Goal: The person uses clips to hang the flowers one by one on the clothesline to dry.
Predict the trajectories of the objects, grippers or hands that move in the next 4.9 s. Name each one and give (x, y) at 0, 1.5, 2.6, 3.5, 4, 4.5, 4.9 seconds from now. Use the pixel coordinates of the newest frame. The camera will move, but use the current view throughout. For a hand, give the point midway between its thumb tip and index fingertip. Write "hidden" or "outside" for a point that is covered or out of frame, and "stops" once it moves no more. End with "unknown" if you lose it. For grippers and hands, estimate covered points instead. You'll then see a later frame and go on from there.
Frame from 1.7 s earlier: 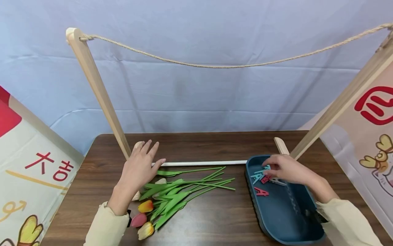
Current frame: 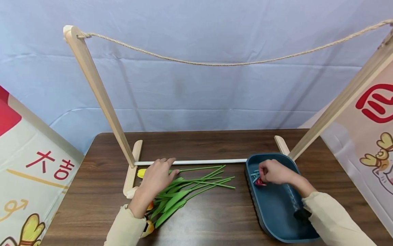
red clothespin: (260, 182) (213, 161) (230, 149) (232, 150) (235, 146) (235, 140) (227, 125)
pale pink tulip: (177, 181) (177, 181) (172, 180) (174, 171) (168, 140) (166, 117) (165, 110)
left hand: (182, 166) (208, 163) (187, 168) (173, 165) (171, 143) (169, 121) (169, 118)
right hand: (267, 177) (227, 163) (242, 150) (245, 150) (247, 146) (246, 140) (238, 123)

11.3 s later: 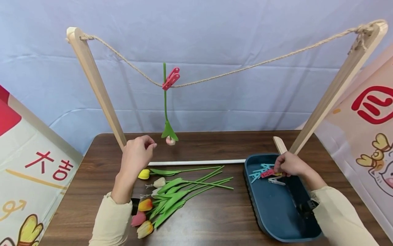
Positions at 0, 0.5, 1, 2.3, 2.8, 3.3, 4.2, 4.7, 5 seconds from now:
red clothespin: (268, 173) (246, 155) (219, 161) (230, 155) (237, 159) (243, 158) (252, 154) (244, 145) (233, 134)
white tulip: (189, 182) (189, 182) (189, 182) (189, 182) (191, 181) (192, 179) (185, 143) (183, 124) (179, 121)
left hand: (160, 145) (192, 157) (216, 165) (200, 168) (196, 172) (195, 171) (189, 144) (186, 126) (184, 124)
right hand: (280, 170) (257, 156) (230, 162) (240, 153) (247, 157) (253, 156) (262, 150) (254, 141) (243, 129)

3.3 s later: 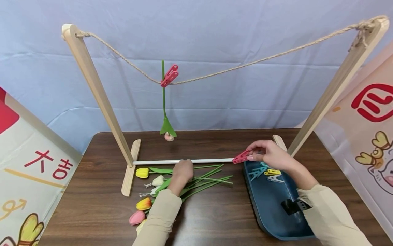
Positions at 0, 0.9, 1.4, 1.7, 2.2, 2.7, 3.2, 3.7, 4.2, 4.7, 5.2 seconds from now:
red clothespin: (243, 157) (251, 153) (243, 144) (232, 132) (208, 107) (192, 79) (191, 77) (186, 82) stops
white tulip: (190, 178) (183, 142) (181, 122) (177, 119) (177, 117) (177, 116) (175, 115) (177, 116) (176, 115) (177, 108) (177, 108)
left hand: (194, 170) (187, 142) (185, 125) (183, 123) (183, 121) (183, 121) (181, 121) (182, 122) (181, 121) (180, 123) (184, 126)
right hand: (252, 155) (261, 149) (253, 140) (242, 127) (218, 101) (204, 73) (201, 71) (197, 76) (195, 75) (215, 92) (249, 138)

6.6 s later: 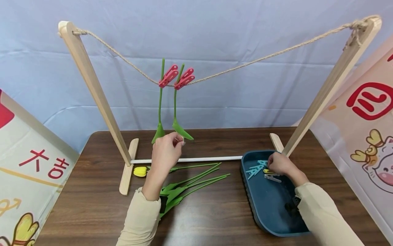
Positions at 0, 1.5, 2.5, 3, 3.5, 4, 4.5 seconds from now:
yellow clothespin: (270, 172) (224, 162) (218, 153) (234, 153) (238, 155) (245, 157) (248, 158)
orange tulip: (181, 189) (181, 189) (181, 189) (181, 189) (180, 187) (178, 185) (185, 166)
left hand: (188, 142) (221, 164) (213, 158) (201, 177) (197, 182) (194, 177) (193, 163)
right hand: (275, 169) (236, 157) (230, 152) (245, 153) (250, 154) (257, 155) (260, 157)

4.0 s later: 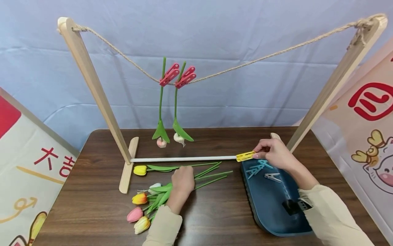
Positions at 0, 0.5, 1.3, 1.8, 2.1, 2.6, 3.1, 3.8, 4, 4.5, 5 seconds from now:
yellow clothespin: (246, 156) (249, 158) (249, 157) (246, 152) (236, 138) (214, 112) (208, 76) (206, 79) (203, 80) (205, 81) (205, 78)
orange tulip: (178, 184) (185, 166) (197, 126) (192, 118) (192, 118) (192, 119) (192, 118) (192, 118) (192, 117) (191, 117) (194, 103)
left hand: (194, 177) (194, 162) (200, 127) (197, 121) stops
right hand: (257, 155) (261, 157) (261, 156) (257, 151) (247, 136) (228, 107) (222, 72) (220, 73) (216, 75) (220, 75) (244, 100)

